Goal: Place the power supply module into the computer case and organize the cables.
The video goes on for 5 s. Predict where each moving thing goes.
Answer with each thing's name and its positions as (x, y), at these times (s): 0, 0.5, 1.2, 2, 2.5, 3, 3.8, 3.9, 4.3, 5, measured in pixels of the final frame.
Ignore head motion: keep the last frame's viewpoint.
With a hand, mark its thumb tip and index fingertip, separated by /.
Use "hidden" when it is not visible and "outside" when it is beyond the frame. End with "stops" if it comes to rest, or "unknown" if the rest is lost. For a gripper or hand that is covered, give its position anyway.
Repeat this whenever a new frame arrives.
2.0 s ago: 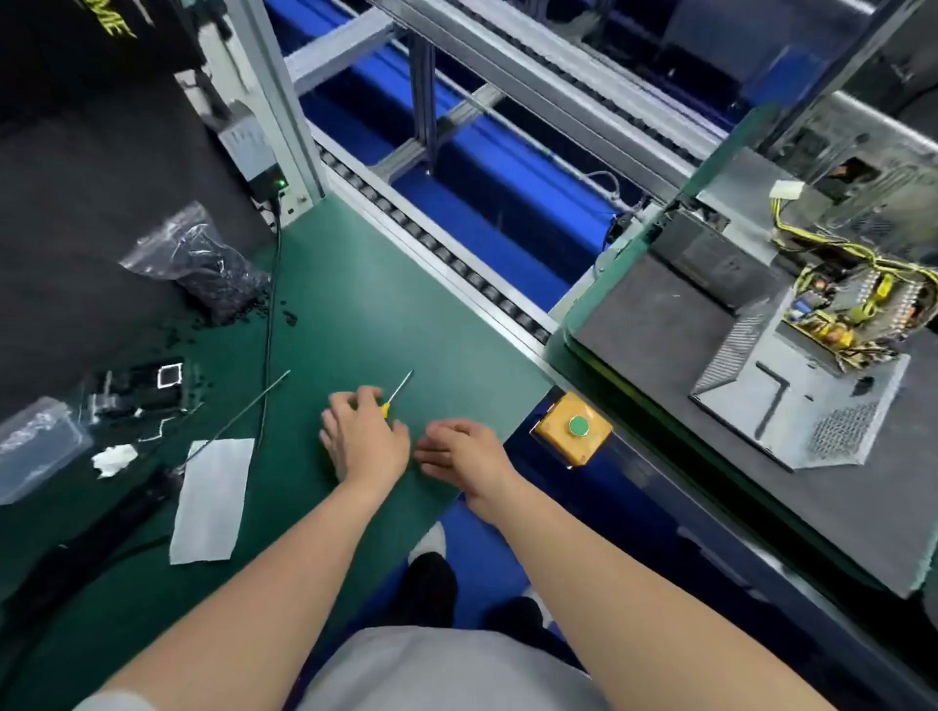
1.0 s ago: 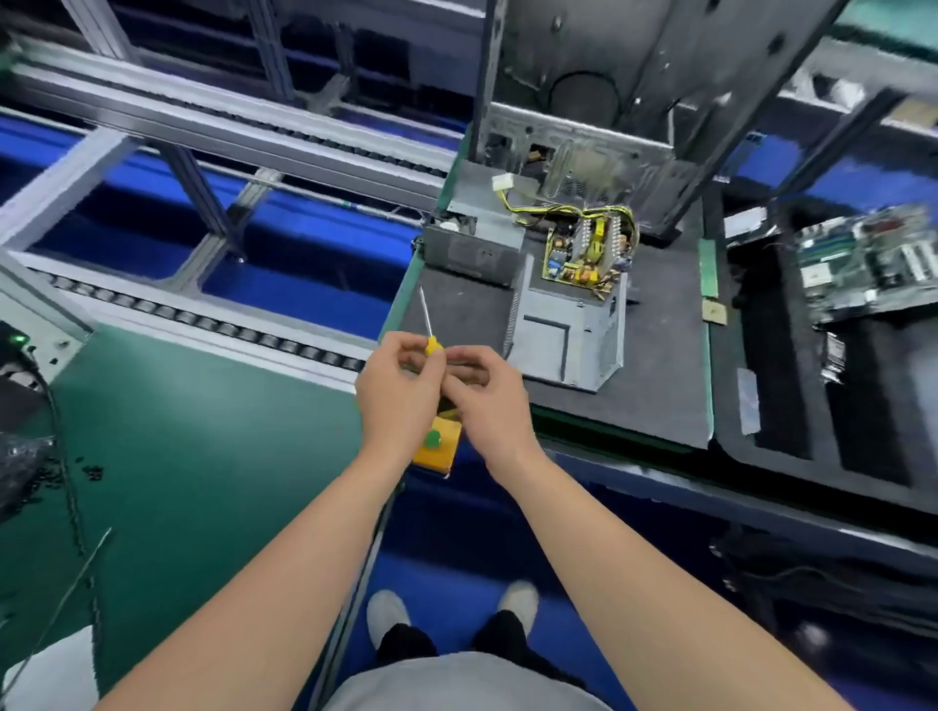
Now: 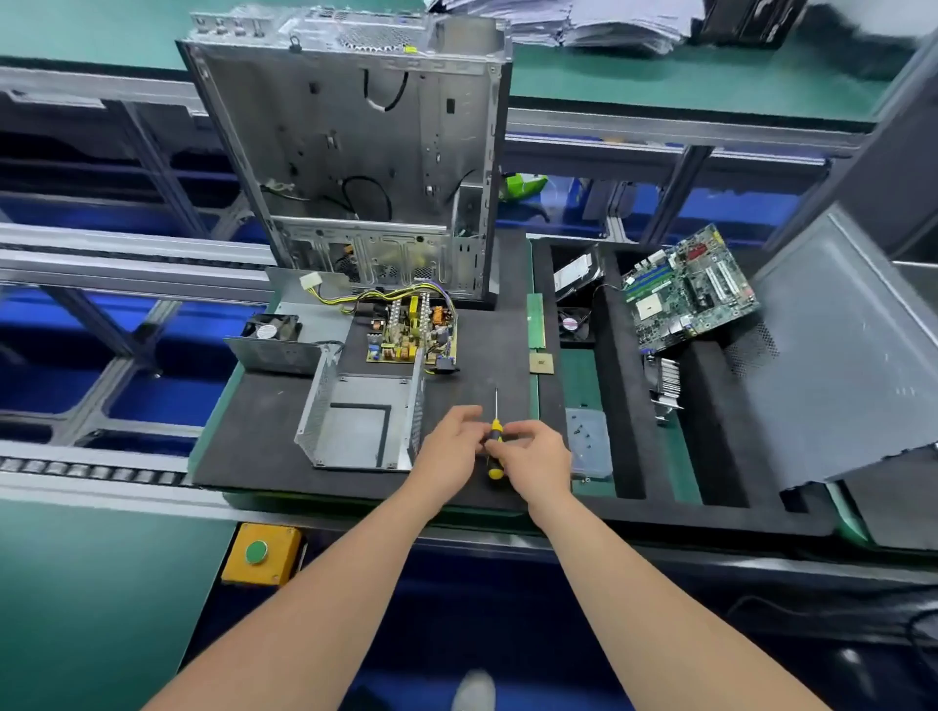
power supply circuit board with yellow cables: (412, 331) (412, 331) (412, 331) (414, 331) (415, 332) (407, 338) (430, 323) (438, 316) (455, 301) (435, 316)
U-shaped vented metal power supply housing: (362, 419) (362, 419) (367, 417) (384, 413) (384, 413) (384, 413) (356, 407) (358, 402) (397, 379) (397, 373)
left hand: (474, 424)/(482, 409) (455, 380)/(470, 368) (321, 362)/(315, 373) (351, 308)/(366, 289) (361, 277)/(357, 265) (370, 314)/(367, 291) (351, 344)/(369, 319) (354, 340)/(372, 320) (400, 322)/(412, 313) (384, 290)/(383, 249)
right hand: (489, 441)/(504, 429) (485, 424)/(505, 410) (409, 344)/(405, 347) (463, 315)/(461, 296) (438, 313)/(441, 295) (379, 321)/(427, 292) (411, 293)/(462, 274) (421, 287)/(469, 267) (440, 265)/(482, 247) (419, 290)/(452, 262)

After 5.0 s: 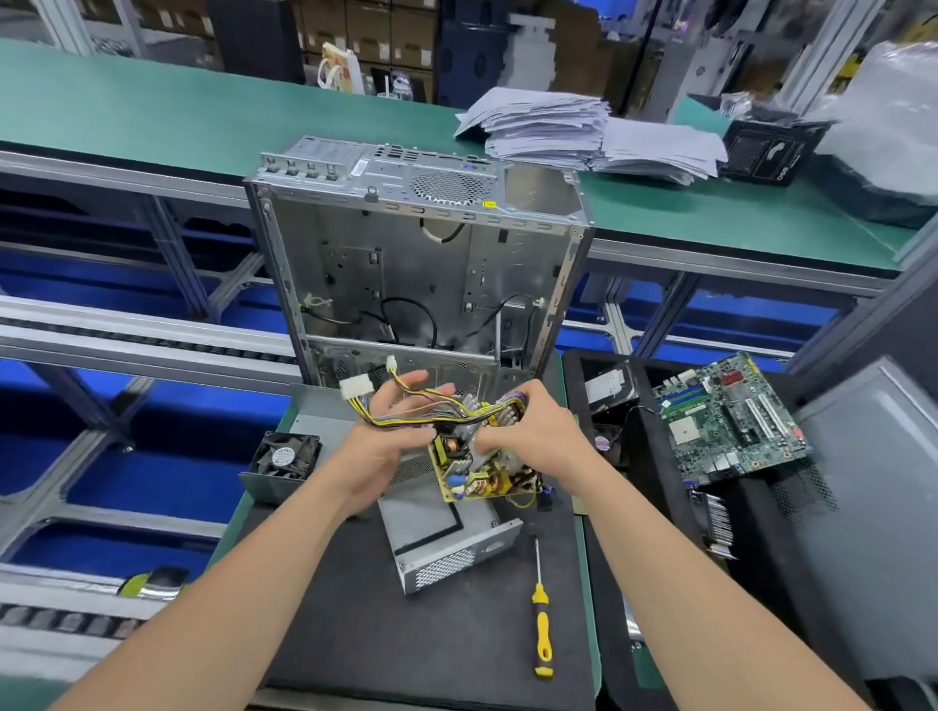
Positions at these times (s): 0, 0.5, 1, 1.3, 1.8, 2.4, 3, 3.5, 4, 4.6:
power supply circuit board with yellow cables: (482, 459) (472, 491) (471, 493) (465, 497) (473, 493) (461, 506) (460, 504) (453, 511) (445, 506) (445, 502)
left hand: (436, 439)/(433, 387) (411, 410)/(418, 395) (441, 391)/(442, 394) (448, 396)/(450, 394) (445, 478)/(436, 440) (437, 546)/(434, 489) (438, 543)/(432, 485) (439, 536)/(426, 487) (392, 468)/(408, 454) (383, 501)/(388, 461)
right hand: (477, 444)/(506, 404) (462, 480)/(487, 419) (463, 491)/(500, 434) (449, 479)/(493, 445) (517, 398)/(506, 437) (507, 406)/(495, 444) (498, 400)/(493, 426) (446, 486)/(492, 437) (453, 488)/(491, 428) (455, 478)/(497, 431)

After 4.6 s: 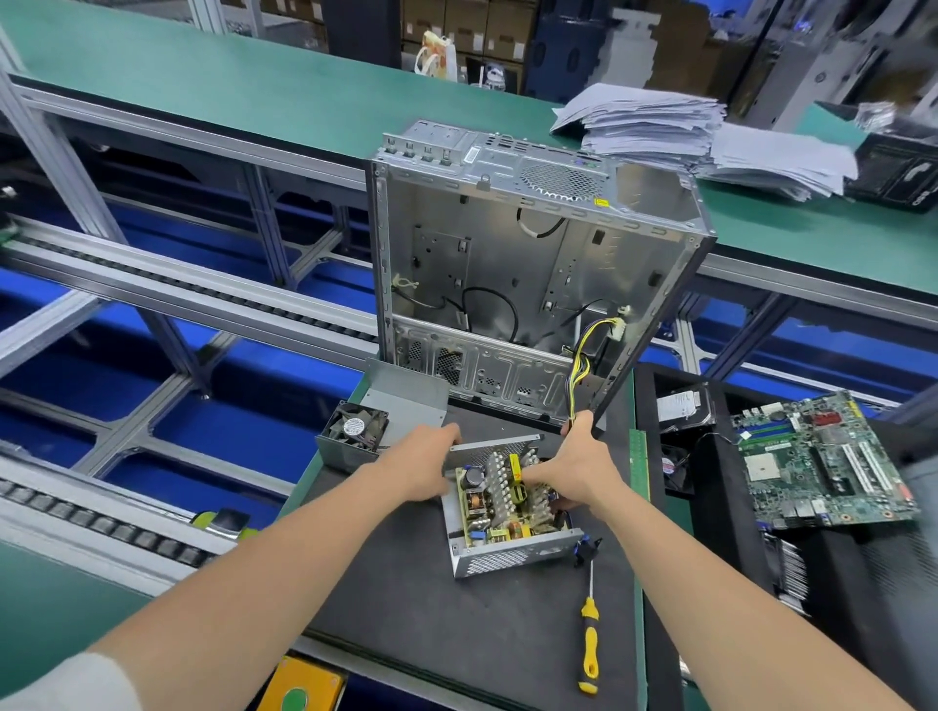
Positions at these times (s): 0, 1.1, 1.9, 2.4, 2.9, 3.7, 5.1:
power supply circuit board with yellow cables: (503, 498) (495, 502) (511, 512) (505, 509) (490, 502) (499, 501) (501, 528)
U-shaped vented metal power supply housing: (504, 513) (501, 515) (510, 525) (508, 523) (499, 516) (503, 515) (501, 541)
left hand: (444, 486)/(452, 448) (418, 474)/(446, 450) (484, 536)/(532, 482) (471, 533)/(528, 470) (437, 452)/(483, 445) (480, 466)/(489, 440) (500, 500)/(508, 465)
right hand: (518, 476)/(566, 436) (501, 472)/(550, 432) (566, 507)/(573, 518) (540, 529)/(550, 529) (503, 485)/(527, 488) (562, 438)/(566, 455) (564, 450)/(566, 453)

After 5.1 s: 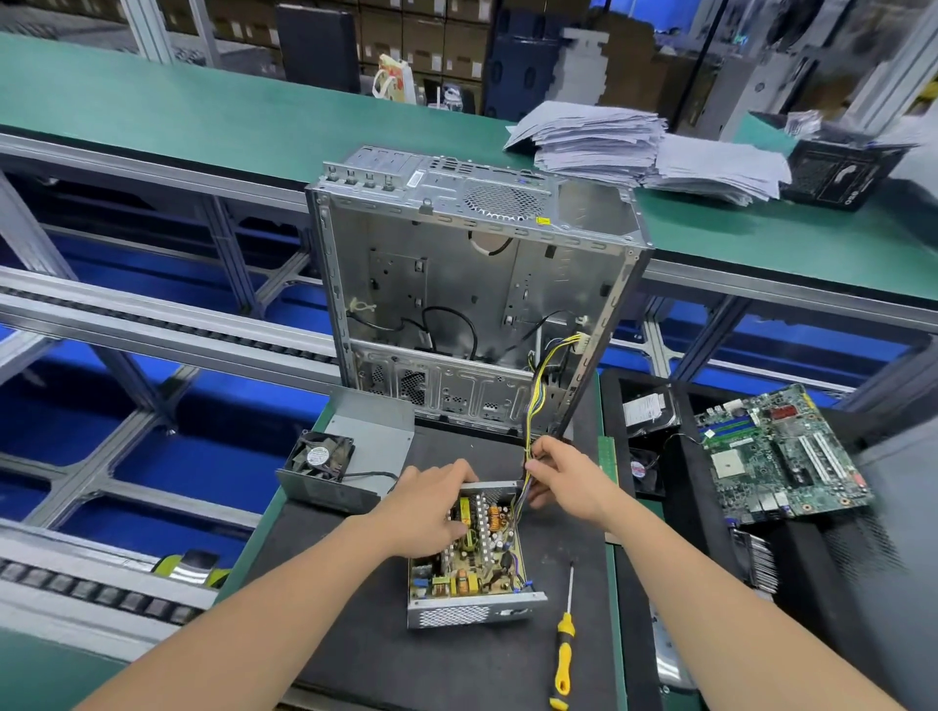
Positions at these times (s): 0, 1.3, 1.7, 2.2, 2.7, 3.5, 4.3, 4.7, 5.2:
power supply circuit board with yellow cables: (472, 548) (470, 551) (469, 549) (468, 548) (465, 550) (466, 554) (462, 547) stops
left hand: (468, 520)/(475, 483) (467, 521)/(475, 486) (468, 521)/(476, 486) (467, 523)/(475, 485) (469, 532)/(476, 483) (499, 505)/(506, 468) (412, 496)/(454, 480) (406, 490)/(454, 481) (404, 491)/(453, 488)
right hand: (531, 463)/(533, 466) (538, 393)/(521, 392) (557, 395)/(531, 394) (547, 388)/(534, 379) (458, 413)/(449, 408) (485, 432)/(459, 425) (488, 506)/(522, 536) (479, 533)/(500, 538) (483, 527)/(503, 532)

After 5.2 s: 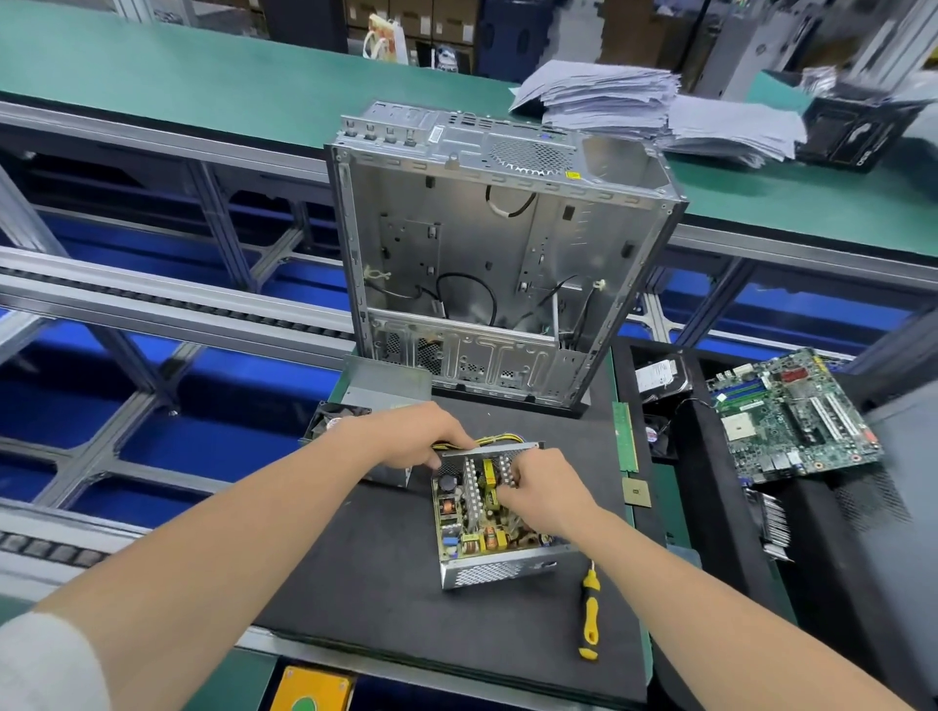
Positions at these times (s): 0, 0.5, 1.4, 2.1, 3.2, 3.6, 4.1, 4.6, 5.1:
power supply circuit board with yellow cables: (485, 507) (488, 502) (519, 495) stops
U-shaped vented metal power supply housing: (494, 522) (496, 513) (516, 513) stops
left hand: (428, 457)/(476, 454) (437, 459)/(473, 458) (576, 468)/(588, 461) (604, 488)/(617, 491) (644, 491)/(665, 503) (634, 493)/(653, 504) (616, 480)/(633, 491) (655, 484)/(663, 483) (619, 446)/(620, 452)
right hand: (508, 490)/(530, 494) (505, 485)/(524, 484) (641, 495)/(638, 508) (687, 512)/(682, 521) (714, 538)/(704, 546) (705, 574)/(689, 568) (692, 551)/(689, 554) (676, 490)/(671, 505) (632, 484)/(636, 498)

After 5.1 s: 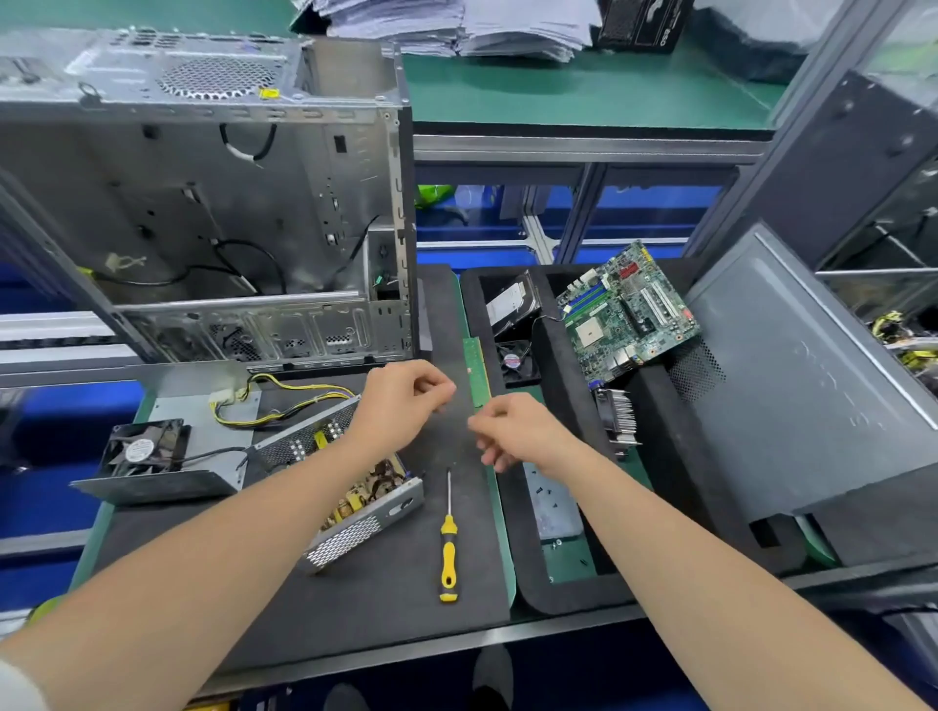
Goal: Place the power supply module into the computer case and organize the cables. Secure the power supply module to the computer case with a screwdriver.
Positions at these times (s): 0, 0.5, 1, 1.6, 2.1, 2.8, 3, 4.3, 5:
yellow-handled screwdriver: (448, 534) (455, 514) (392, 403) (393, 404) (389, 402) (415, 415) (424, 412) (430, 369) (435, 378)
power supply circuit board with yellow cables: (356, 488) (356, 488) (356, 488) (356, 488) (356, 488) (332, 481) (355, 474) (377, 462) (376, 456)
U-shaped vented metal power supply housing: (352, 500) (352, 500) (352, 500) (352, 500) (352, 500) (347, 492) (366, 484) (395, 458) (388, 450)
small screw: hidden hidden (350, 372) (341, 374) (336, 365) (360, 367) (385, 366) (402, 323) (399, 340)
left hand: (448, 388)/(449, 393) (396, 396)/(395, 406) (347, 376)/(360, 379) (333, 370)/(347, 371) (314, 364)/(328, 363) (335, 405)/(318, 393) (346, 407)/(335, 370) (349, 435)/(331, 442) (366, 387)/(370, 387)
right hand: (471, 421)/(477, 433) (441, 479)/(460, 492) (384, 396)/(377, 397) (382, 410)/(370, 391) (377, 410)/(366, 387) (376, 454)/(388, 407) (390, 449)/(403, 404) (421, 400)/(412, 362) (418, 405)/(414, 367)

